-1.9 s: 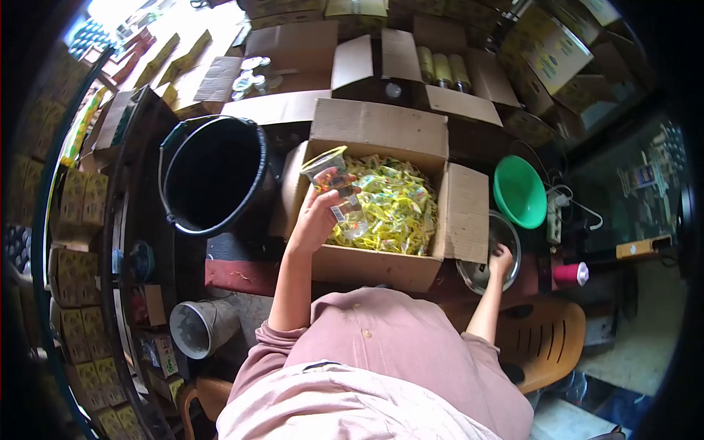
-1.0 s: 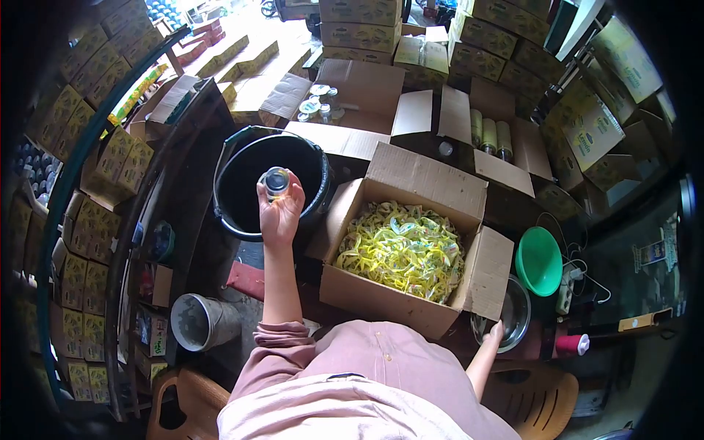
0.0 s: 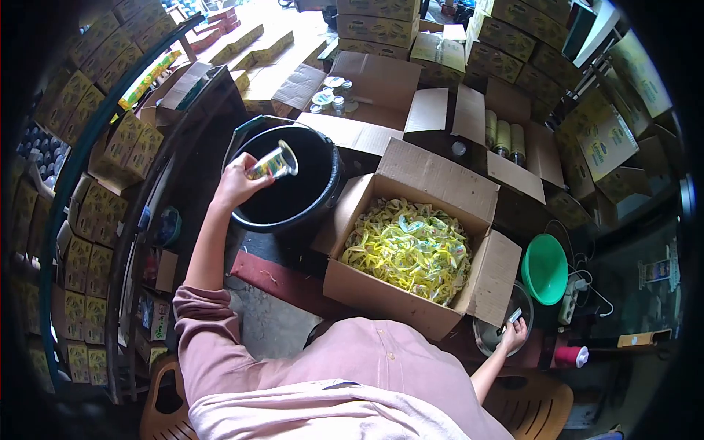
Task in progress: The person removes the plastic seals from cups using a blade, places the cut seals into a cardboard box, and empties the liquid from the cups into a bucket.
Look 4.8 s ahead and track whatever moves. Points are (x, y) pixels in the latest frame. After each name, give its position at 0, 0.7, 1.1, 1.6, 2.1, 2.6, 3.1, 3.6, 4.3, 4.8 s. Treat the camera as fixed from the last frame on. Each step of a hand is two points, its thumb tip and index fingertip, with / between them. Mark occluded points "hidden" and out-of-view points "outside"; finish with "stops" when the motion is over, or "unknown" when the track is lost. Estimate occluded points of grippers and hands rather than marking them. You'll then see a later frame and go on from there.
clear plastic cup with yellow rim: (272, 164) (435, 123) (458, 154) stops
clear plastic cup with yellow rim: hidden hidden (353, 101) (353, 101) (353, 101) (351, 98) (314, 74) (262, 160) (268, 180) (269, 181)
small metal blade: (514, 317) (517, 327) (515, 326) (515, 327) (518, 324) (522, 320) (529, 323) (466, 253) (255, 170) (248, 173)
yellow printed plastic seal: hidden hidden hidden hidden hidden hidden (326, 54) (257, 150) (265, 174) (268, 176)
left hand: (272, 180)/(256, 165) (419, 126)/(420, 105) (453, 150)/(457, 141) (465, 154)/(467, 132) (352, 109)/(354, 98) (350, 103)/(352, 97) (299, 76)/(314, 86) (275, 171)/(273, 158) (280, 192)/(277, 171) (280, 194)/(276, 166)
right hand: (508, 322)/(521, 317) (513, 329)/(526, 326) (512, 327)/(526, 325) (512, 328)/(526, 326) (515, 333)/(529, 321) (520, 328)/(535, 315) (525, 332)/(542, 324) (468, 244)/(480, 233) (272, 172)/(261, 164) (269, 173)/(250, 171)

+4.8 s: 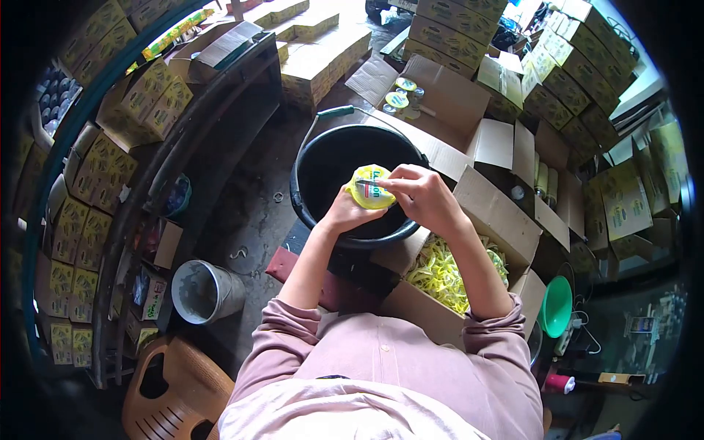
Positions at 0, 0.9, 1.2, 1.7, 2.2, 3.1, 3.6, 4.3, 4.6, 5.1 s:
clear plastic cup with yellow rim: (371, 191) (377, 195) (374, 188) (379, 189) (379, 190) (380, 192) (375, 191) (345, 189) (350, 170) (344, 213)
small metal blade: (370, 184) (390, 188) (421, 177) (389, 179) (385, 179) (390, 193) (420, 212) (462, 252) (475, 261) (480, 263)
yellow printed plastic seal: (373, 187) (380, 191) (377, 182) (381, 185) (382, 186) (384, 189) (385, 189) (365, 200) (371, 181) (347, 219)
left hand: (387, 212)/(382, 176) (387, 215)/(387, 189) (385, 210)/(382, 180) (393, 206)/(386, 173) (393, 206)/(388, 175) (388, 208)/(380, 177) (376, 208)/(371, 177) (346, 205)/(355, 184) (351, 183)/(362, 154) (348, 225)/(331, 203)
right hand: (396, 191)/(377, 183) (420, 194)/(400, 188) (447, 185)/(432, 178) (402, 190)/(394, 176) (400, 192)/(390, 179) (409, 203)/(398, 198) (432, 227)/(428, 212) (463, 266)/(468, 253) (474, 274)/(481, 262) (480, 276)/(486, 265)

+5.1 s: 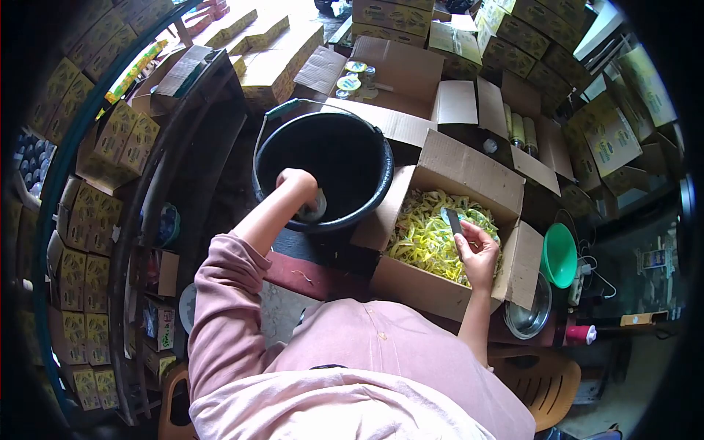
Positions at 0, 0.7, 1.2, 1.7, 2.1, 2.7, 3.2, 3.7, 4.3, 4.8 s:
clear plastic cup with yellow rim: (310, 202) (320, 199) (319, 203) (321, 203) (323, 189) (501, 226) (513, 235) (515, 239) (517, 250) (501, 253)
small metal blade: (454, 222) (530, 259) (558, 284) (554, 276) (550, 265) (529, 246) (532, 233) (536, 239) (533, 242) (536, 234)
yellow printed plastic seal: (315, 207) (329, 203) (330, 204) (333, 202) (337, 184) (507, 218) (521, 230) (522, 235) (524, 243) (526, 235)
left hand: (316, 212)/(297, 196) (325, 209)/(308, 187) (327, 208)/(306, 187) (330, 210)/(304, 204) (336, 195)/(308, 192) (505, 249)/(497, 212) (505, 253)/(515, 217) (511, 261)/(514, 222) (517, 276)/(519, 232) (505, 275)/(505, 239)
right hand: (457, 236)/(461, 222) (525, 272)/(534, 262) (554, 294)/(560, 287) (551, 287)/(557, 279) (544, 277)/(551, 268) (540, 240)/(547, 230) (545, 245)/(546, 238) (544, 249)/(552, 237) (546, 241)/(563, 228) (536, 232)/(555, 218)

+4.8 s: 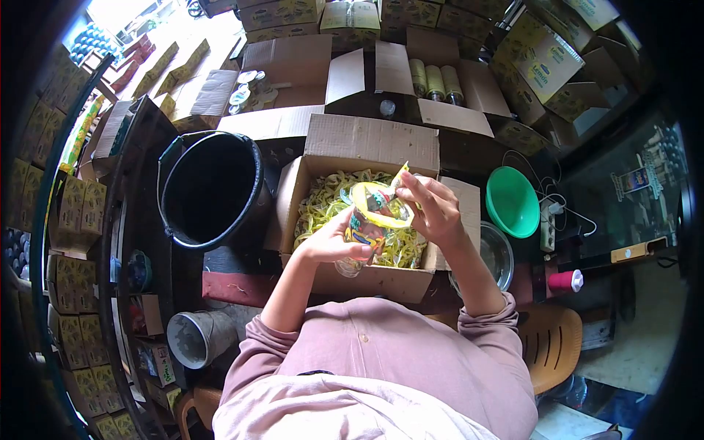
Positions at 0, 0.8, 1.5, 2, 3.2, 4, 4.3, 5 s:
clear plastic cup with yellow rim: (367, 228) (371, 210) (367, 225) (375, 212) (366, 238) (368, 218) (366, 217) (365, 212)
small metal blade: (391, 196) (389, 192) (388, 199) (390, 199) hidden (417, 194) (411, 201) (405, 205)
yellow printed plastic seal: (387, 200) (384, 197) (394, 189) (400, 193) (395, 177) hidden hidden hidden
left hand: (368, 254)/(379, 209) (383, 237)/(377, 195) (371, 246)/(379, 204) (387, 241)/(381, 201) (341, 254)/(391, 252) (374, 245)/(372, 194) (378, 239)/(368, 193) (379, 236)/(363, 188)
right hand: (401, 193)/(403, 169) (404, 195)/(397, 170) (409, 193)/(404, 169) (409, 195)/(403, 170) (405, 184)/(406, 170) (422, 207)/(425, 197) (411, 213)/(418, 205) (406, 220)/(413, 212)

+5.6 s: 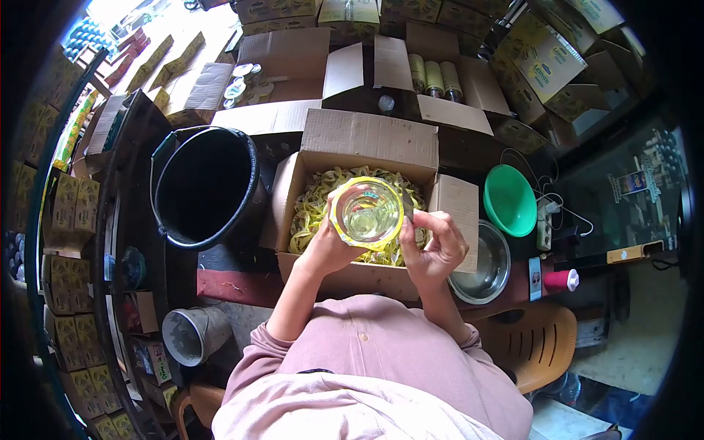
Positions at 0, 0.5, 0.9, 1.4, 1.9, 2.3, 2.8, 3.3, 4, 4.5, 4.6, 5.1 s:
clear plastic cup with yellow rim: (366, 213) (362, 216) (367, 221) (355, 221) (316, 232) (290, 226) (288, 223) (327, 227) (348, 219) (335, 206) (335, 206) (338, 214)
small metal blade: (408, 206) (397, 203) (400, 199) (388, 207) (344, 225) (316, 226) (311, 224) (357, 210) (380, 202) (378, 201) stops
left hand: (377, 239)/(363, 189) (366, 242)/(356, 191) (366, 246)/(365, 198) (366, 250)/(361, 200) (317, 268)/(325, 206) (303, 256)/(294, 205) (300, 255)/(292, 202) (338, 257)/(332, 210) (361, 247)/(331, 191) (352, 235)/(334, 184) (353, 235)/(334, 184) (354, 242)/(339, 193)
right hand: (406, 220)/(414, 215) (400, 221)/(405, 212) (402, 217)/(406, 207) (393, 225)/(397, 214) (346, 245)/(350, 240) (316, 246)/(319, 240) (308, 243)/(311, 238) (357, 230)/(362, 223) (381, 219)/(385, 213) (376, 221)/(384, 215) (372, 223)/(380, 216) (373, 220)/(379, 212)

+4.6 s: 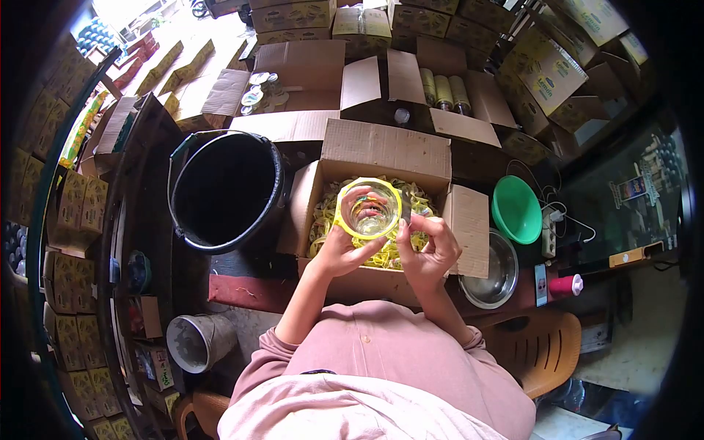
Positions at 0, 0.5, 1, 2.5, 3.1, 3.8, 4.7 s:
clear plastic cup with yellow rim: (368, 209) (369, 217) (375, 223) (374, 223) (376, 225) (380, 227) (376, 216)
left hand: (384, 237)/(368, 189) (383, 245)/(371, 197) (386, 252)/(379, 203) (386, 252)/(381, 207) (385, 255)/(386, 211) (388, 260)/(387, 209) (389, 244)/(376, 198)

